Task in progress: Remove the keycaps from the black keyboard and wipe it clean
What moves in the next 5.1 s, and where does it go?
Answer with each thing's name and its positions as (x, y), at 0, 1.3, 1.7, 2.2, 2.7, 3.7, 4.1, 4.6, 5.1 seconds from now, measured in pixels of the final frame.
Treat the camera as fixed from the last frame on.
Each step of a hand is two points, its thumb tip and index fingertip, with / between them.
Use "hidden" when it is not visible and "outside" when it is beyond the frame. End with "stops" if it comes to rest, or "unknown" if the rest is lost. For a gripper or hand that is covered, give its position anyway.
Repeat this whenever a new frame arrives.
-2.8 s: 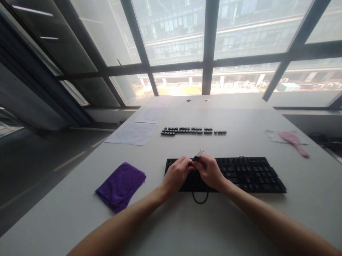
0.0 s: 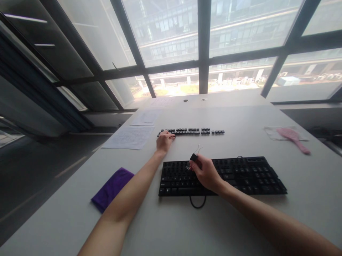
black wire keycap puller: (193, 157) (194, 157) (195, 157) (199, 154) (199, 160) (198, 165) (200, 163) (199, 164) (202, 157)
left hand: (174, 137)/(175, 136) (173, 137)/(175, 135) (173, 137)/(175, 135) (177, 148)/(180, 147) (188, 165)/(192, 166) (196, 176)/(196, 173) (195, 173)/(197, 171) (194, 172)/(195, 164) (194, 170)/(196, 166)
right hand: (191, 162)/(191, 166) (192, 161)/(193, 165) (192, 161)/(193, 165) (195, 156)/(195, 159) (197, 163)/(199, 169) (195, 168)/(193, 170) (197, 166)/(195, 169) (197, 166)/(194, 170) (199, 160)/(199, 165)

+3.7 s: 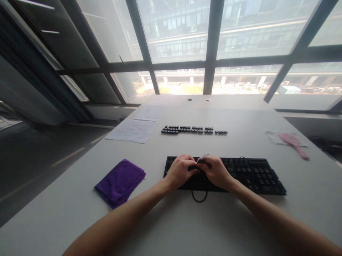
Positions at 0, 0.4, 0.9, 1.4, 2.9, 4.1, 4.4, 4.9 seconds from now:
black wire keycap puller: (202, 161) (204, 159) (203, 160) (206, 154) (204, 155) (205, 155) (205, 155) (211, 153)
black keycap: hidden hidden (196, 163) (199, 161) (181, 136) (180, 132) stops
left hand: (199, 172)/(199, 169) (198, 168)/(200, 167) (197, 168)/(199, 160) (197, 165)/(200, 162) (180, 137)/(182, 136) (179, 133)/(180, 132) (179, 133)/(180, 131) (177, 131)/(179, 130)
right hand: (199, 164)/(197, 166) (201, 162)/(199, 165) (201, 162)/(198, 165) (203, 156)/(202, 161) (201, 158)/(200, 164) (201, 158)/(201, 162) (201, 158)/(201, 162) (206, 155)/(205, 157)

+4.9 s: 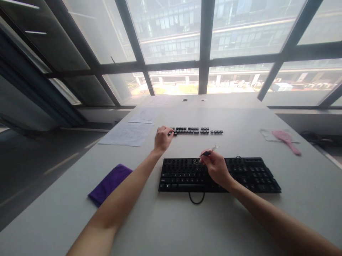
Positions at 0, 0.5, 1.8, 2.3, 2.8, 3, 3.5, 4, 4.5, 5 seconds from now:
black wire keycap puller: (207, 154) (199, 162) (205, 160) (206, 156) stops
black keycap: hidden hidden hidden (199, 161) (180, 142) (179, 139) (181, 137) (180, 138) (180, 135) (179, 134)
left hand: (173, 133)/(174, 132) (193, 160)/(196, 161) (200, 169)/(201, 166) (198, 168)/(203, 165) (181, 145)/(182, 141) (179, 142)/(180, 139) (181, 138)/(181, 136) (180, 137)/(181, 137) (179, 135)/(180, 134) (177, 133)/(178, 131)
right hand: (202, 156)/(202, 158) (198, 164)/(199, 168) (202, 162)/(201, 166) (203, 158)/(204, 163) (202, 157)/(202, 161) stops

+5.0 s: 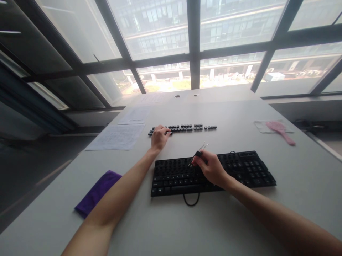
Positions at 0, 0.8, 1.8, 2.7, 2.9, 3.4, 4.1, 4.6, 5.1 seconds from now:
black wire keycap puller: (198, 154) (201, 154) (194, 164) (199, 157) (195, 162) (204, 149) (203, 150) stops
black keycap: hidden hidden hidden hidden hidden (189, 165) (182, 154) (182, 154) (185, 160)
left hand: (169, 133)/(170, 131) (188, 165)/(191, 165) (187, 167)/(193, 167) (193, 167)/(195, 166) (193, 166)/(195, 167) (189, 168)/(193, 166) (182, 153)/(184, 152) (182, 153)/(184, 150) (189, 161)/(190, 153)
right hand: (194, 158)/(194, 162) (199, 158)/(198, 162) (194, 167)/(191, 170) (197, 161)/(195, 164) (195, 164)/(192, 169) (201, 152)/(200, 157) (199, 154)/(200, 159) stops

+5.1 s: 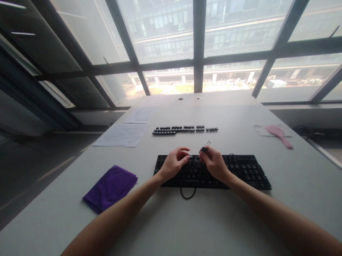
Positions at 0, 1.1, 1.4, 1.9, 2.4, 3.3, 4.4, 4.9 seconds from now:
black wire keycap puller: (204, 149) (199, 155) (199, 154) (199, 155) (198, 155) (206, 149) (206, 158) (208, 157)
black keycap: (188, 156) (193, 158) (192, 156) (179, 138) (177, 133) stops
left hand: (191, 158)/(192, 151) (194, 162)/(196, 159) (191, 158)/(193, 155) (180, 138)/(180, 138) (178, 134)/(178, 134) (190, 162)/(195, 162) (202, 169)/(203, 165) (201, 167)/(202, 161)
right hand: (200, 152)/(201, 158) (196, 159)/(196, 162) (196, 159)/(196, 163) (196, 158)/(196, 162) (196, 158)/(196, 162) (202, 152)/(200, 154) (203, 161)/(201, 163) (205, 159)/(202, 161)

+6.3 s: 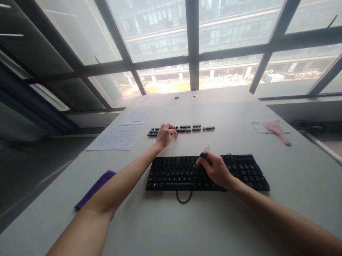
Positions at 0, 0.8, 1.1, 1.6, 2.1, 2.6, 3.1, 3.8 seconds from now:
black wire keycap puller: (203, 155) (206, 153) (211, 151) (201, 160) (205, 159) (205, 158) (213, 150) (213, 149)
black keycap: hidden hidden hidden hidden hidden (200, 163) (198, 161) (181, 136)
left hand: (177, 135)/(177, 135) (174, 131)/(175, 130) (186, 150)/(189, 150) (194, 163)/(200, 163) (202, 169)/(203, 167) (202, 168)/(202, 162) (198, 163)/(200, 161) (182, 138)/(183, 137)
right hand: (200, 159)/(199, 163) (202, 156)/(201, 160) (206, 153)/(205, 155) (201, 163)/(200, 169) (204, 162)/(204, 166) (203, 160)/(202, 163) (209, 151)/(208, 157) (209, 151)/(208, 157)

